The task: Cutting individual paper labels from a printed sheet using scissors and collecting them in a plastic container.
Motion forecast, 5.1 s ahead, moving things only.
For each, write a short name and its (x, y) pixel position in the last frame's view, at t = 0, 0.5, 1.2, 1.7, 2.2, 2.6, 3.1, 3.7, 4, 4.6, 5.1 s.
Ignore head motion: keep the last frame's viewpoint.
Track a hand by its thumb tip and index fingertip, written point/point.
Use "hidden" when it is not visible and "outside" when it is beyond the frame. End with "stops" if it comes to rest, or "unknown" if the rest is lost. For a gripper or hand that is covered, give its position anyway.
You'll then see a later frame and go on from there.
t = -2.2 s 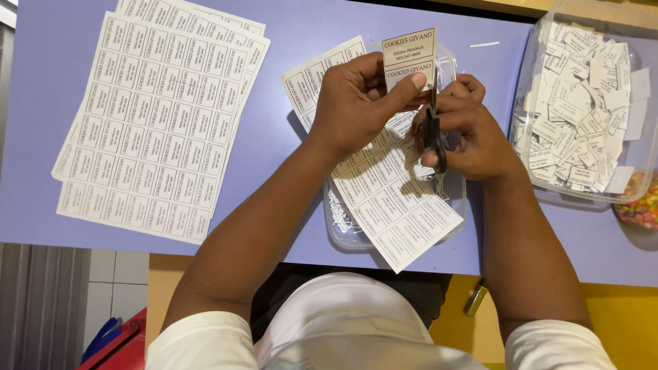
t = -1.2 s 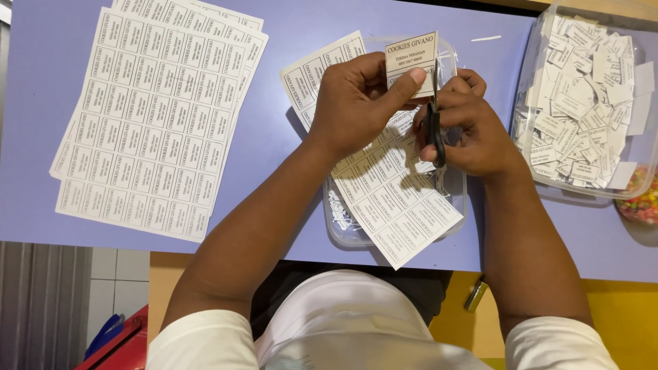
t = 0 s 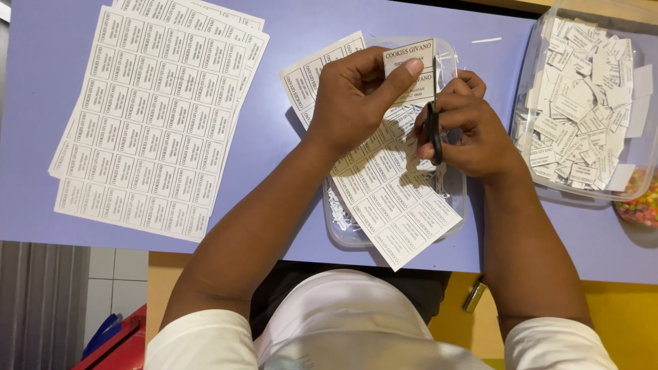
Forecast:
small printed paper label piece: (409, 71) (414, 84) (415, 81) (412, 69) (410, 57) (414, 61) (415, 61) (407, 63) (405, 64) (409, 75) (412, 78)
left hand: (418, 68)/(405, 93) (425, 80)/(392, 109) (421, 75)/(378, 103) (414, 73)/(409, 57) (415, 68)/(392, 50) (420, 74)/(395, 57) (420, 75)/(397, 56) (423, 77)/(396, 52) (422, 76)/(395, 55) (426, 85)/(391, 69) (430, 90)/(397, 71)

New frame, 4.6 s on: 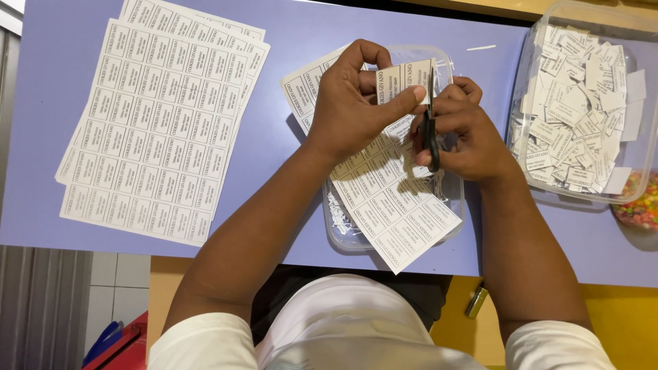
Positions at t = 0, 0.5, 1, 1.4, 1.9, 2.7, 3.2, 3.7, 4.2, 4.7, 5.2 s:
small printed paper label piece: (404, 82) (407, 85) (412, 78) (410, 60) (390, 51) (417, 64) (420, 68) (418, 67) (419, 74) (419, 79) (420, 86)
left hand: (421, 92)/(387, 77) (425, 96)/(392, 79) (417, 85)/(401, 77) (400, 61)/(393, 74) (376, 53)/(356, 87) (404, 71)/(403, 83) (409, 74)/(405, 86) (409, 73)/(404, 84) (412, 78)/(405, 91) (415, 83)/(410, 91) (420, 88)/(412, 101)
right hand: (412, 165)/(412, 150) (409, 158)/(414, 150) (411, 150)/(412, 143) (417, 152)/(413, 150) (407, 159)/(407, 149) (408, 168)/(408, 151) (411, 167)/(411, 150) (411, 165)/(412, 150) stops

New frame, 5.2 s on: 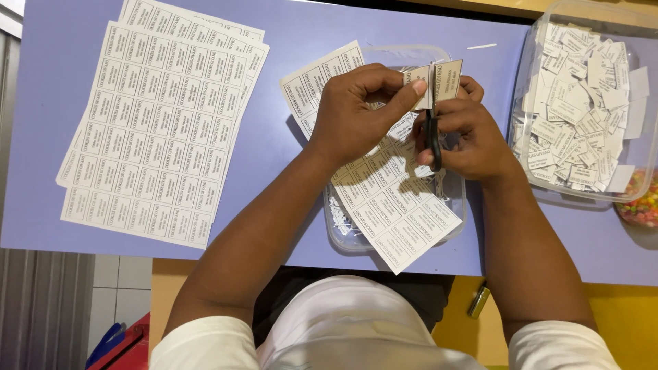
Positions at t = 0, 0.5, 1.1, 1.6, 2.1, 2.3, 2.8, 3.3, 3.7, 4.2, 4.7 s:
small printed paper label piece: (419, 85) (416, 84) (404, 62) (409, 67) (412, 70) (411, 69) (407, 68) (412, 78) (415, 83) (418, 87) (421, 90)
left hand: (420, 88)/(412, 101) (418, 87)/(412, 98) (405, 74)/(402, 78) (410, 83)/(403, 73) (415, 86)/(410, 69) (413, 85)/(409, 70) (406, 74)/(404, 80) (412, 81)/(405, 88) (416, 87)/(409, 95) (419, 89)/(408, 100) (422, 92)/(408, 104)
right hand: (417, 163)/(418, 148) (415, 159)/(421, 149) (418, 161)/(415, 151) (419, 165)/(415, 155) (419, 166)/(417, 156) (419, 165)/(415, 155) (413, 162)/(417, 150) (414, 160)/(413, 145) (414, 159)/(415, 148) (415, 159)/(412, 145) (410, 148)/(413, 147)

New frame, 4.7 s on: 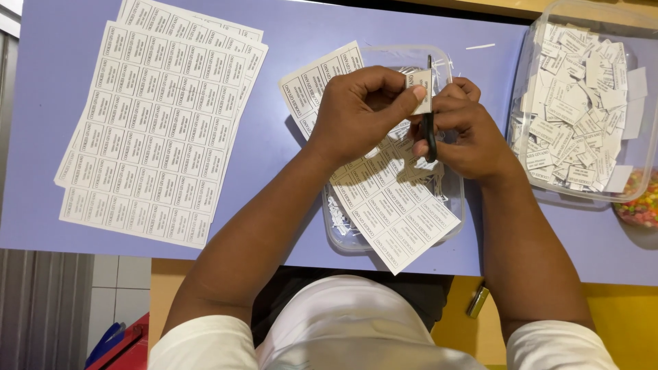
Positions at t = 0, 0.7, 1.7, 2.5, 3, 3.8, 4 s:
small printed paper label piece: (419, 90) (403, 70) (406, 73) stops
left hand: (420, 93)/(406, 105) (413, 82)/(408, 68) (412, 79)/(396, 74) stops
right hand: (408, 148)/(411, 148) (416, 160)/(415, 155) stops

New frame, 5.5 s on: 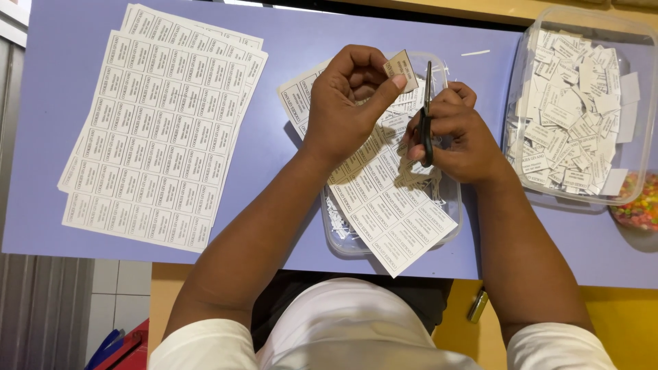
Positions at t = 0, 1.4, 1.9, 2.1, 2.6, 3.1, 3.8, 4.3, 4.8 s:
left hand: (402, 82)/(387, 72) (401, 84)/(402, 49) (412, 90)/(395, 68) stops
right hand: (406, 157)/(406, 149) (413, 161)/(405, 155) (423, 161)/(405, 152) (424, 163)/(406, 155) (421, 164)/(406, 157) (416, 165)/(407, 159) (413, 161)/(406, 158) stops

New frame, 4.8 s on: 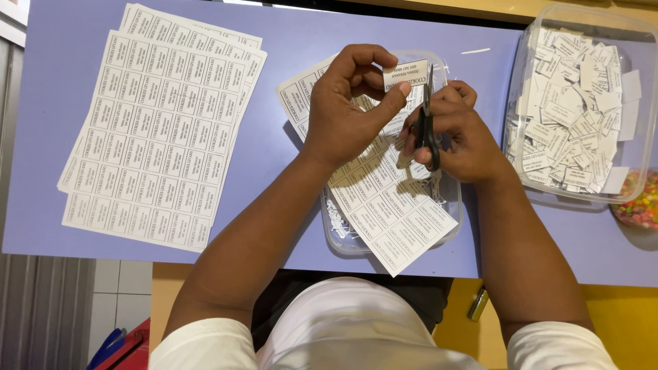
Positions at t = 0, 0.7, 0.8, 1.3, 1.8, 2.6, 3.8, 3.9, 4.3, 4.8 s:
black-handled scissors: (426, 119) (427, 120) (427, 120) (427, 120) (427, 120) (438, 107) (512, 71) (515, 69) (498, 74) (492, 77)
small printed paper label piece: (405, 75) (406, 76) (406, 76) (406, 76) (406, 76) (390, 92) hidden hidden hidden hidden
partly cut label sheet: (373, 176) (373, 176) (373, 176) (373, 176) (373, 176) (373, 176) (341, 154) (341, 152) (343, 155) (348, 157)
left hand: (406, 88)/(391, 68) (405, 89)/(393, 70) (406, 89)/(394, 70) (405, 89)/(393, 70) (406, 89)/(391, 69) (387, 97)/(395, 79) (419, 110)/(402, 107) (428, 102)/(403, 84) (413, 88)/(412, 88) (412, 100)/(403, 105)
right hand: (413, 158)/(406, 155) (412, 160)/(406, 157) (412, 160)/(405, 157) (413, 161)/(407, 157) (413, 160)/(407, 156) (423, 145)/(408, 145) (499, 85)/(449, 98) (497, 89)/(450, 97) (482, 89)/(442, 104) (471, 97)/(436, 108)

